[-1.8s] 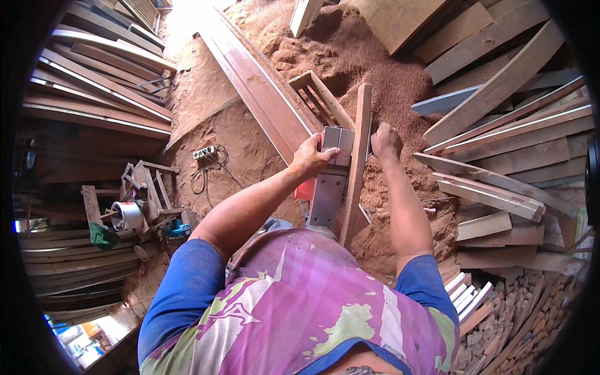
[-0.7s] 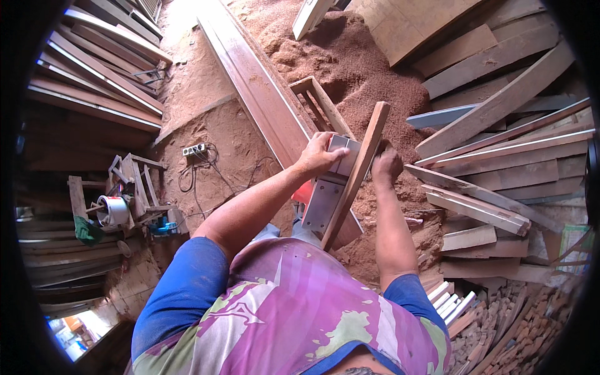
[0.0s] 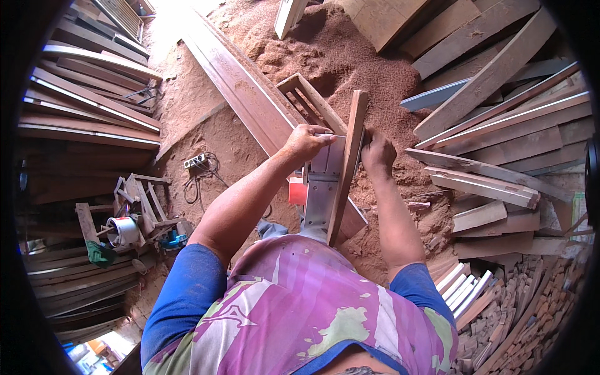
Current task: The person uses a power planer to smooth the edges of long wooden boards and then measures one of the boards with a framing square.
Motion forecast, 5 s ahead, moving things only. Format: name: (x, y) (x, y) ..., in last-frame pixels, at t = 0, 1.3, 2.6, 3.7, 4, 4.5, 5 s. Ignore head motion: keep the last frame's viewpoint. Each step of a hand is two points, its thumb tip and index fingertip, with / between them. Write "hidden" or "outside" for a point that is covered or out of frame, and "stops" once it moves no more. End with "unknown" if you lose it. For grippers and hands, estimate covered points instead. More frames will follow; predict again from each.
red power planer with wooden guide fence: (325, 176) (331, 192) (337, 198) (327, 166) (331, 162) (330, 166) (326, 169)
left hand: (335, 138)/(331, 134) (339, 153)/(342, 154) (345, 190)/(326, 157) (338, 135)/(321, 127) (339, 133)/(324, 129) (338, 145)/(330, 131) (334, 150)/(327, 136)
right hand: (367, 134)/(366, 136) (366, 147)/(363, 148) (371, 147)/(364, 147) (358, 116)/(364, 117) (367, 114)/(369, 116) (366, 121)/(369, 122) (431, 123)/(403, 104)

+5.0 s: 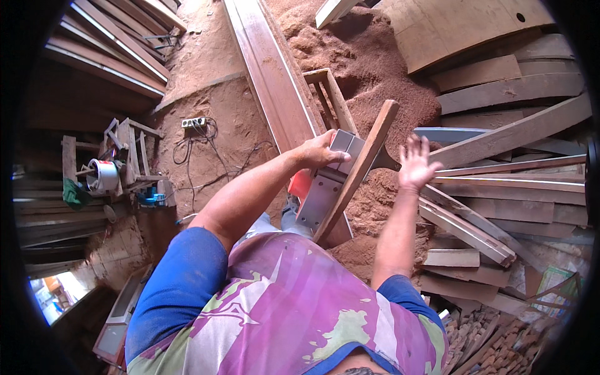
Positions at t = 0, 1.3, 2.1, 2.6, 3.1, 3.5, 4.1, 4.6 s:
left hand: (348, 160)/(343, 143) (352, 158)/(347, 145) (360, 161)/(357, 152) (357, 155)/(351, 153) (355, 147)/(351, 160) (357, 150)/(350, 158) (364, 150)/(357, 151) (306, 143)/(304, 131)
right hand: (445, 165)/(424, 137) (436, 149)/(417, 124) (451, 165)/(432, 136) (428, 163)/(408, 147) (366, 183)/(366, 171) (364, 190)/(371, 172) (373, 176)/(361, 171) (367, 169)/(356, 168)

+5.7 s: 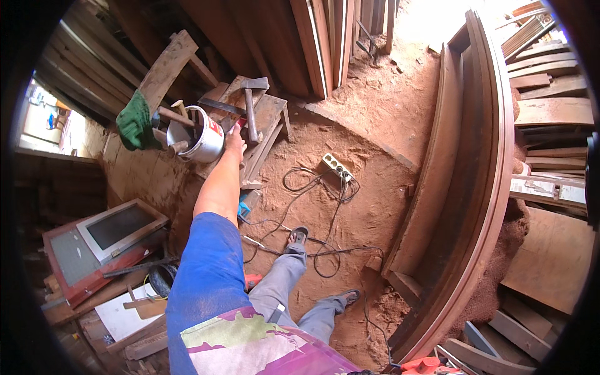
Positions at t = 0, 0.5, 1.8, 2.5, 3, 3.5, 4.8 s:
red power planer with wooden guide fence: (433, 367) (433, 367) outside outside outside stops
metal try square with red handle: (231, 109) (229, 116) (424, 340) (428, 338) (424, 332) (419, 325) (442, 315)
left hand: (237, 123)/(236, 128) (230, 126)/(226, 132) (456, 296)/(447, 302) (464, 290)/(456, 292) unknown
right hand: (438, 336)/(426, 334) (439, 341)/(429, 337) (431, 369)/(430, 360) (433, 368)/(430, 359) (438, 371)/(442, 366) (458, 363)/(462, 357) (455, 363)/(457, 357)

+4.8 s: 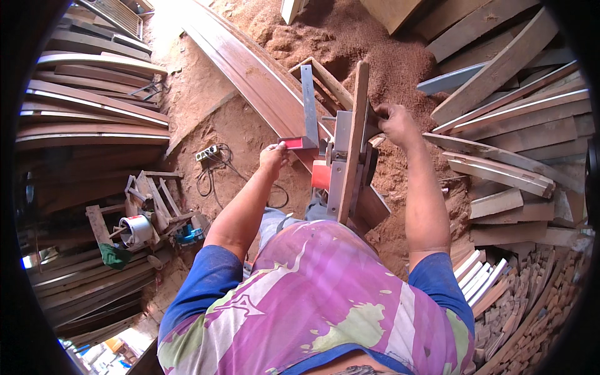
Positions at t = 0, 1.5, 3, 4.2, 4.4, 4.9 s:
metal try square with red handle: (310, 120) (307, 103) (303, 123) (269, 158) (269, 154) (269, 153)
left hand: (282, 142)/(282, 146) (360, 110)/(363, 111) (269, 136)/(273, 140) (238, 113)/(241, 122) (239, 107)/(244, 115) (237, 110)/(241, 117)
right hand: (379, 122)/(375, 116) (380, 126)/(373, 120) (388, 154)/(392, 109) (380, 158)/(384, 106) (381, 156)/(385, 109) (379, 151)/(381, 108)

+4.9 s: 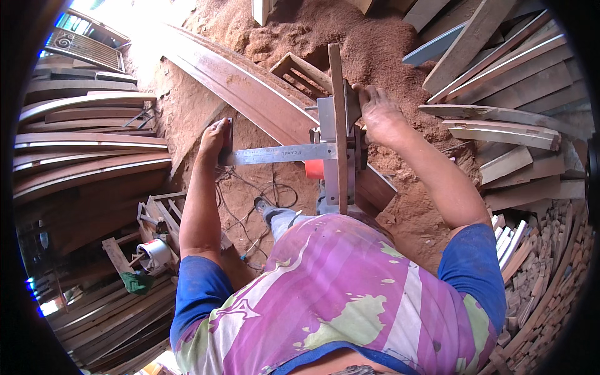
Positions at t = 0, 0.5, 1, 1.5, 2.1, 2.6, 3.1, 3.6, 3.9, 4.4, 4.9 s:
metal try square with red handle: (264, 155) (281, 107) (286, 106) (286, 106) (286, 106) (286, 106) (286, 106) (286, 106) (286, 106) (286, 107) (260, 152)
left hand: (225, 119)/(230, 126) (263, 137)/(267, 135) (302, 124)/(300, 120) (338, 126)/(320, 99) (336, 125)/(321, 95) (339, 121)/(329, 113) (341, 122)/(330, 112) (343, 121)/(332, 111) (326, 116)/(319, 112) (258, 132)/(260, 133) (213, 121)/(217, 125)
right hand: (372, 131)/(364, 88) (374, 133)/(363, 88) (374, 133)/(367, 88) (367, 128)/(365, 91) (366, 124)/(361, 89) (430, 67)/(398, 55) (451, 88)/(421, 63) (437, 79)/(403, 62) (363, 97)/(368, 79) (370, 106)/(363, 92) (364, 110)/(360, 94)

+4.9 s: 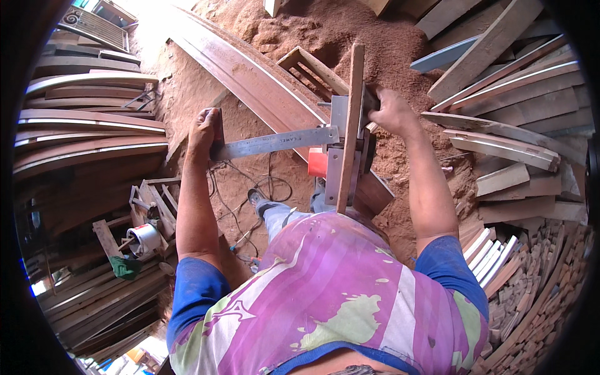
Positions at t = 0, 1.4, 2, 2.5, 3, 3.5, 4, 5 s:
metal try square with red handle: (261, 145) (267, 152) (267, 148) (260, 126) (293, 106) (297, 109) (306, 107) (303, 105)
left hand: (216, 110)/(220, 113) (234, 108)/(237, 113) (232, 103)/(235, 105) (215, 107)/(222, 110) (266, 127)/(268, 129) (267, 122)/(267, 121) (274, 121)/(260, 120) (345, 123)/(339, 114)
right hand: (370, 113)/(368, 96) (378, 141)/(377, 97) (379, 139)/(375, 90) (377, 133)/(375, 89) (377, 142)/(375, 85) (378, 140)/(379, 86) (374, 140)/(376, 88) (441, 83)/(413, 67)

